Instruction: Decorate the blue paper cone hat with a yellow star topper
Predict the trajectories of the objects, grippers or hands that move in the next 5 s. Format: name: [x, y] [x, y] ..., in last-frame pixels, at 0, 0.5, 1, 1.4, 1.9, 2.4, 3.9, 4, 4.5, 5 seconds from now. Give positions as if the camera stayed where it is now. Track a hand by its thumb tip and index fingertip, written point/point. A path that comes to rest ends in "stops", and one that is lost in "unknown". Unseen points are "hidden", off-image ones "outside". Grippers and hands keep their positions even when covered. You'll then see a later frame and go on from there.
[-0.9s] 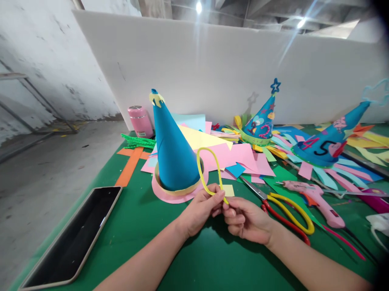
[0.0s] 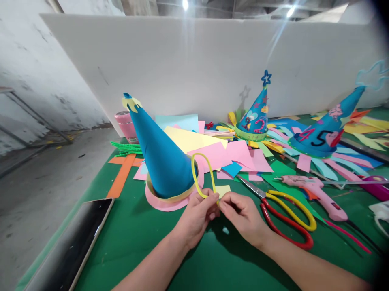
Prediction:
yellow pipe cleaner: [203, 176] [198, 176] [198, 173] [208, 170] [239, 188] [239, 191] [217, 168] [216, 171] [222, 167] [219, 174]
left hand: [221, 193]/[214, 202] [217, 193]/[212, 202] [219, 193]/[215, 200] [218, 195]/[223, 199] [240, 220]/[236, 236] [242, 226]/[233, 240] [222, 200]/[227, 205] [222, 200]/[223, 209] [223, 201]/[221, 215] [225, 201]/[226, 213]
right hand: [221, 203]/[225, 215] [219, 203]/[219, 211] [220, 197]/[223, 212] [221, 200]/[223, 218] [223, 194]/[217, 203] [226, 195]/[221, 207] [218, 181]/[215, 186] [217, 185]/[214, 192] [216, 196]/[215, 204] [219, 194]/[213, 199]

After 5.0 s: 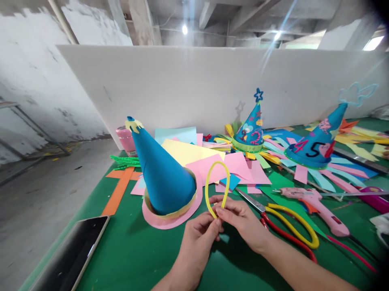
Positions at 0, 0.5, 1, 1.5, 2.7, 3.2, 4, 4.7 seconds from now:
yellow pipe cleaner: [218, 188] [227, 197] [213, 191] [219, 190] [227, 197] [226, 201] [214, 210] [212, 196]
left hand: [224, 218]/[225, 231] [232, 227]/[231, 241] [220, 217]/[223, 231] [222, 220]/[223, 233] [231, 229]/[233, 247] [232, 229]/[232, 247] [227, 222]/[228, 237] [216, 216]/[219, 227]
right hand: [218, 210]/[212, 216] [227, 174]/[224, 179] [241, 177]/[242, 189] [217, 193]/[219, 198] [315, 138]/[313, 153] [226, 171]/[219, 171] [221, 199]/[207, 191] [220, 192]/[214, 184]

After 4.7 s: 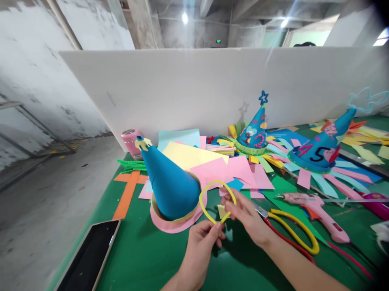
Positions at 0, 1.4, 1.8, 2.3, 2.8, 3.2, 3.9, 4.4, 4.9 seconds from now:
yellow pipe cleaner: [218, 203] [221, 203] [231, 221] [236, 208] [233, 207] [228, 210] [225, 215] [230, 205] [221, 207]
left hand: [222, 222]/[225, 232] [205, 207]/[209, 205] [215, 208]/[222, 218] [213, 191]/[222, 204] [210, 193]/[218, 210] [204, 190]/[209, 212] [207, 190]/[210, 211] [207, 190]/[212, 203] [196, 186]/[200, 197]
right hand: [226, 201]/[219, 191] [220, 226]/[226, 234] [233, 192]/[223, 183] [225, 178]/[229, 189] [220, 175]/[226, 186] [216, 184]/[222, 192] [212, 192]/[217, 199] [217, 182]/[223, 189] [213, 188]/[218, 195]

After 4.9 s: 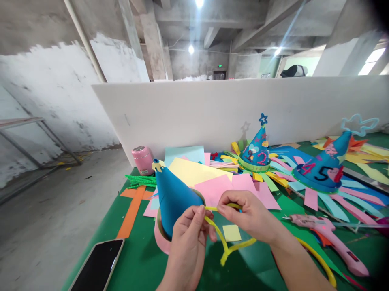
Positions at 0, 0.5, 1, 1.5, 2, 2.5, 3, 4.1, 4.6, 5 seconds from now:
yellow pipe cleaner: [229, 230] [233, 234] [224, 228] [225, 221] [226, 222] [227, 222] [228, 222] [225, 219] [228, 238] [221, 229]
left hand: [205, 207]/[208, 218] [209, 209]/[208, 219] [210, 210]/[209, 219] [214, 214]/[214, 221] [214, 226]/[220, 222] [215, 228]/[223, 223] [211, 229]/[220, 225] [215, 213]/[217, 228] [206, 210]/[207, 219] [206, 210]/[206, 222]
right hand: [220, 209]/[225, 217] [221, 210]/[223, 219] [222, 236]/[207, 196] [227, 228]/[211, 207] [229, 230]/[210, 211] [231, 230]/[212, 216] [231, 228]/[213, 217] [224, 228]/[210, 197] [223, 205]/[224, 213] [219, 210]/[216, 215]

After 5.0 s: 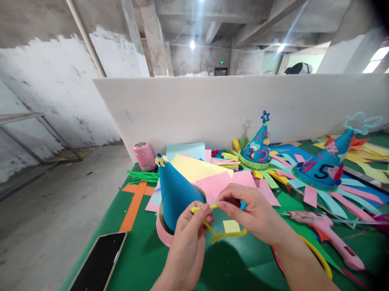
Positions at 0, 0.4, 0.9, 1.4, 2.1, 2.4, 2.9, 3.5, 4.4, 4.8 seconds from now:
yellow pipe cleaner: [222, 221] [218, 230] [224, 224] [216, 211] [221, 216] [227, 217] [221, 216] [223, 221] [218, 222] [219, 233]
left hand: [208, 203]/[208, 215] [207, 205]/[206, 216] [218, 214]/[215, 225] [209, 202]/[210, 209] [210, 203]/[208, 211] [212, 204]/[215, 221] [212, 204]/[212, 206] [214, 207]/[214, 209] [205, 203]/[208, 221] [205, 201]/[207, 220]
right hand: [221, 203]/[218, 209] [222, 209]/[215, 202] [214, 203]/[209, 200] [216, 188]/[215, 185] [215, 199]/[211, 193] [218, 193]/[215, 188] [216, 195]/[214, 191] [215, 197]/[213, 194] [215, 210]/[205, 206] [217, 207]/[209, 204]

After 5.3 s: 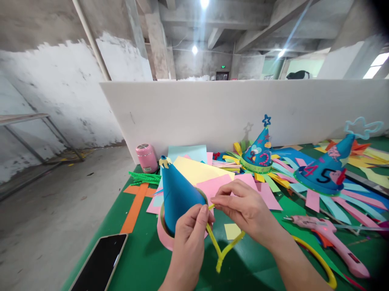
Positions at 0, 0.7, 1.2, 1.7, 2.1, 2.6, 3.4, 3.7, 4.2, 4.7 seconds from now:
yellow pipe cleaner: [222, 231] [214, 238] [216, 230] [223, 231] [221, 219] [223, 223] [216, 225] [216, 224] [223, 230] [231, 230]
left hand: [208, 206]/[212, 227] [205, 204]/[207, 225] [208, 209]/[210, 224] [217, 216]/[216, 232] [212, 206]/[214, 219] [218, 212]/[220, 226] [216, 207]/[212, 218] [212, 206]/[210, 214] [220, 212]/[218, 216] [215, 206]/[225, 211]
right hand: [219, 207]/[209, 204] [215, 211]/[204, 207] [217, 204]/[221, 215] [215, 209]/[218, 218] [218, 198]/[222, 206] [214, 203]/[217, 211] [217, 196]/[217, 203] [216, 201]/[220, 208] [225, 203]/[227, 211] [230, 203]/[232, 211]

